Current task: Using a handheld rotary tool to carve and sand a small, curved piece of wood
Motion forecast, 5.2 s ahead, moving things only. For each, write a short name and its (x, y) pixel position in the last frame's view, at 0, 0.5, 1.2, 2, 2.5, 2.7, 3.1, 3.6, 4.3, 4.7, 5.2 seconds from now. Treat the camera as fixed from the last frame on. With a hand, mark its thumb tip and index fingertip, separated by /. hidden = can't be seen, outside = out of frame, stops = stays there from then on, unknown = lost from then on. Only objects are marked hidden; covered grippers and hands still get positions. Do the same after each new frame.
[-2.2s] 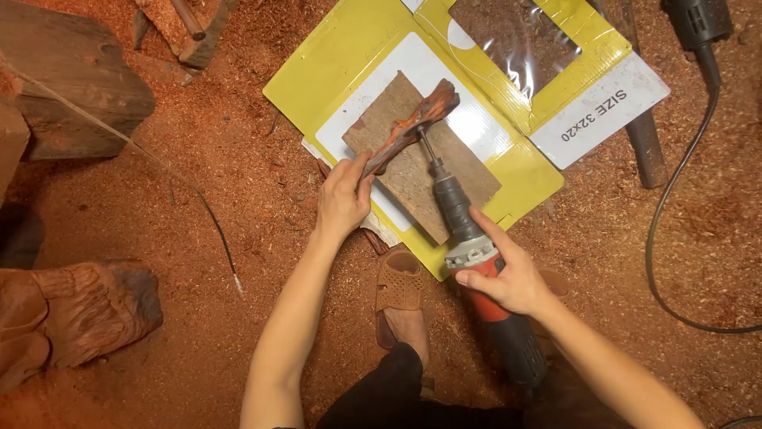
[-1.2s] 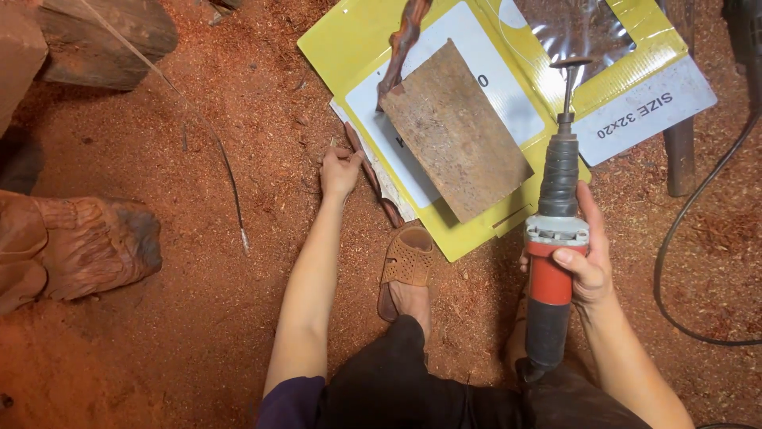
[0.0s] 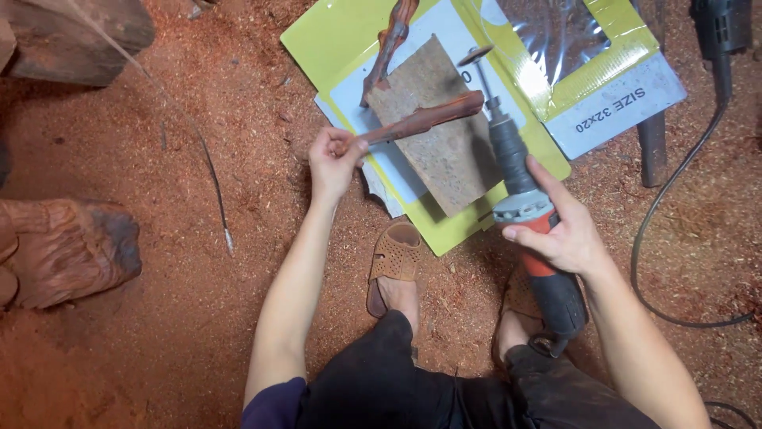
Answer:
red and black rotary tool: (525, 211) (491, 235) (510, 221) (521, 221) (504, 229) (502, 234) (513, 226) (510, 228) (519, 221) (494, 236) (480, 245)
long tapered reddish wood stick: (413, 124) (426, 117) (425, 117) (426, 115) (429, 114) (430, 114) (431, 113) (428, 115) stops
left hand: (363, 144)/(353, 138) (384, 148)/(375, 136) (378, 151)/(375, 134) (376, 152)/(372, 134) (378, 151)/(376, 135) (380, 151)/(377, 137) (381, 152)/(378, 137) (381, 155)/(377, 138) (369, 157)/(370, 146) (375, 158)/(374, 143) (368, 157)/(366, 144)
right hand: (506, 236)/(532, 160) (476, 256)/(482, 187) (493, 240)/(505, 169) (503, 242)/(519, 172) (485, 248)/(497, 178) (488, 253)/(496, 184) (495, 245)/(509, 174) (491, 246)/(503, 175) (500, 240)/(514, 168) (479, 254)/(486, 187) (465, 267)/(464, 197)

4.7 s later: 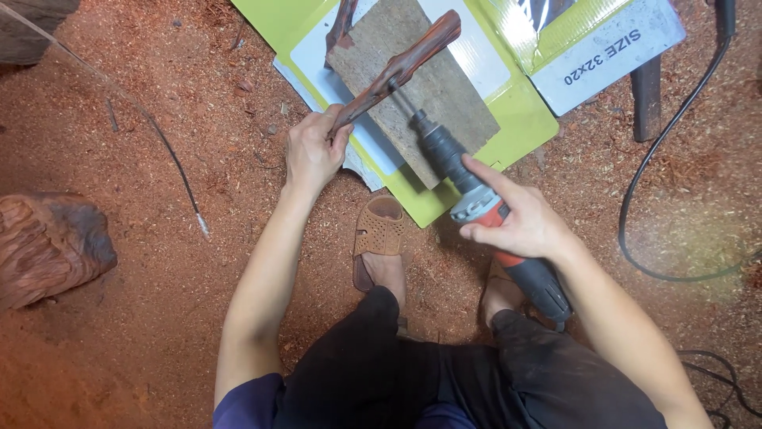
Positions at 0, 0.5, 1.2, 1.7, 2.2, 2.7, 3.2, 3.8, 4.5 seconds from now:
red and black rotary tool: (477, 209) (462, 220) (471, 210) (475, 206) (470, 203) (533, 171) (537, 174) (467, 191) (472, 193)
long tapered reddish wood stick: (395, 73) (397, 72) (399, 71) (391, 68) (386, 74) (395, 62) (395, 62) (376, 70) (378, 77)
left hand: (348, 129)/(345, 112) (340, 128)/(336, 114) (346, 128)/(341, 112) (337, 130)/(337, 112) (337, 138)/(341, 125) (304, 189)/(309, 159) unknown
right hand: (462, 230)/(468, 156) (447, 245)/(443, 169) (457, 235)/(462, 160) (460, 230)/(465, 152) (455, 227)/(457, 148) (508, 196)/(546, 115) (516, 199)/(556, 121) (449, 216)/(466, 146) (458, 215)/(470, 139)

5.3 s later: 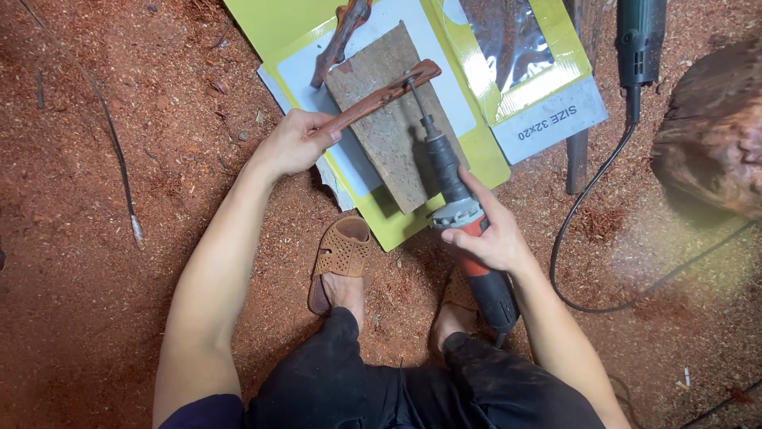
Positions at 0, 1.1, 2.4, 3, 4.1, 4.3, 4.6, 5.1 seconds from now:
left hand: (339, 128)/(344, 122) (335, 131)/(346, 138) (340, 132)/(340, 152) (339, 141)/(341, 137) (340, 143)/(334, 127) (341, 147)/(335, 130) (342, 144)/(335, 126) (337, 150)/(332, 132)
right hand: (444, 236)/(462, 169) (443, 231)/(462, 165) (435, 245)/(446, 175) (448, 231)/(466, 165) (450, 229)/(471, 167) (450, 237)/(469, 173) stops

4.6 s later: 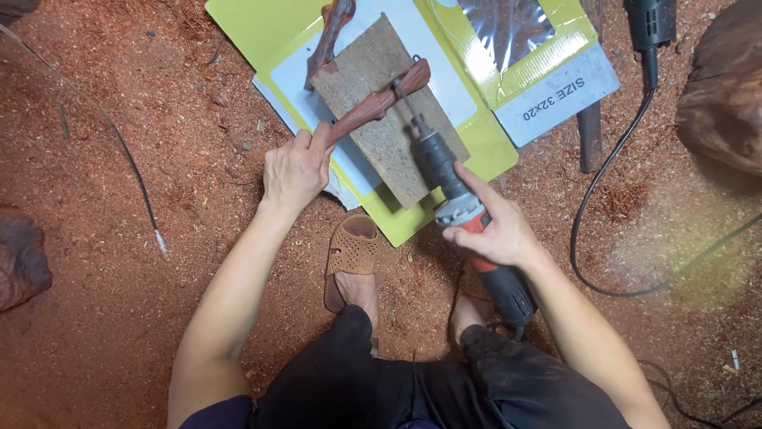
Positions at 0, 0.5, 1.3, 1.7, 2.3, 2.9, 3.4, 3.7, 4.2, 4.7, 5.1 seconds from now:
red and black rotary tool: (461, 211) (466, 212) (462, 211) (469, 207) (526, 211) (522, 219) (459, 222) (454, 235) stops
long tapered reddish wood stick: (371, 107) (368, 108) (368, 107) (369, 104) (364, 141) (372, 97) (375, 116) (385, 123) (377, 116) stops
left hand: (334, 145)/(326, 128) (331, 151)/(325, 133) (333, 154)/(336, 149) (328, 153)/(335, 160) (362, 131)/(342, 118) (317, 117)/(313, 114) (331, 160)/(333, 147) (340, 163)/(340, 150) (336, 161)/(332, 146) stops
right hand: (449, 232)/(461, 163) (451, 230)/(467, 162) (448, 232)/(460, 163) (455, 227)/(472, 156) (510, 230)/(550, 160) (501, 239)/(542, 170) (447, 249)/(451, 181) (443, 261)/(446, 194) stops

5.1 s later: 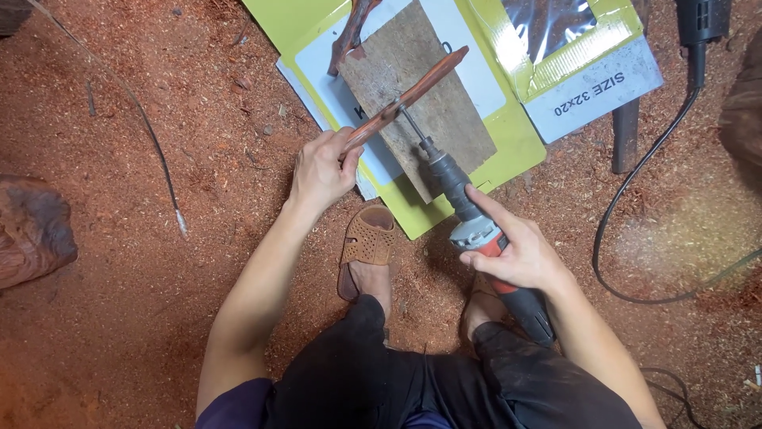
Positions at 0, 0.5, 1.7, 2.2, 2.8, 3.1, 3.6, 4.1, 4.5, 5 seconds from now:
red and black rotary tool: (475, 234) (470, 236) (475, 233) (475, 234) (489, 222) (486, 231) (491, 224) (490, 229) (488, 230) (498, 222)
left hand: (357, 153)/(354, 138) (360, 151)/(367, 146) (354, 149)/(351, 134) (353, 145)/(349, 131) (344, 140)/(350, 124) (345, 146)/(342, 143) (364, 160)/(342, 149) (375, 160)/(346, 153) (374, 158)/(350, 149) (374, 158)/(350, 159)
right hand: (466, 261)/(470, 191) (463, 260)/(464, 190) (464, 261)/(470, 191) (465, 260)/(470, 191) (473, 244)/(485, 173) (474, 254)/(482, 184) (475, 248)/(487, 177) (477, 248)/(487, 176) (478, 249)/(487, 178) (484, 242)/(497, 170)

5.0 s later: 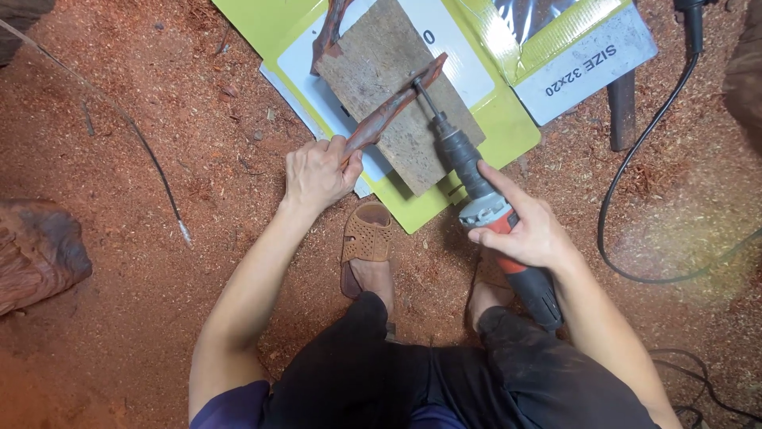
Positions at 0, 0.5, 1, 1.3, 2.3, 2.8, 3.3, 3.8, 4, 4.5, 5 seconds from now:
red and black rotary tool: (487, 212) (490, 207) (499, 195) (490, 198) (491, 199) (486, 199) (481, 189) (474, 206) (473, 210) (468, 217) (493, 178)
long tapered reddish wood stick: (388, 111) (386, 110) (390, 104) (386, 107) (382, 108) (375, 111) (373, 108) (369, 110) (368, 108) stops
left hand: (359, 156)/(336, 159) (354, 155)/(334, 162) (352, 151)/(333, 163) (353, 151)/(332, 163) (342, 142)/(352, 165) (339, 137)/(353, 163) (335, 134)/(352, 161) (331, 132)/(350, 159) (329, 131)/(349, 157) (327, 131)/(342, 147) (320, 131)/(337, 143)
right hand: (474, 233)/(483, 159) (475, 228)/(486, 153) (480, 217)/(495, 142) (475, 219)/(487, 144) (478, 217)/(489, 142) (473, 221)/(483, 148) (469, 211)/(481, 137) (464, 229)/(467, 155) (464, 232)/(467, 160) (461, 238)/(461, 164) (474, 202)/(490, 127)

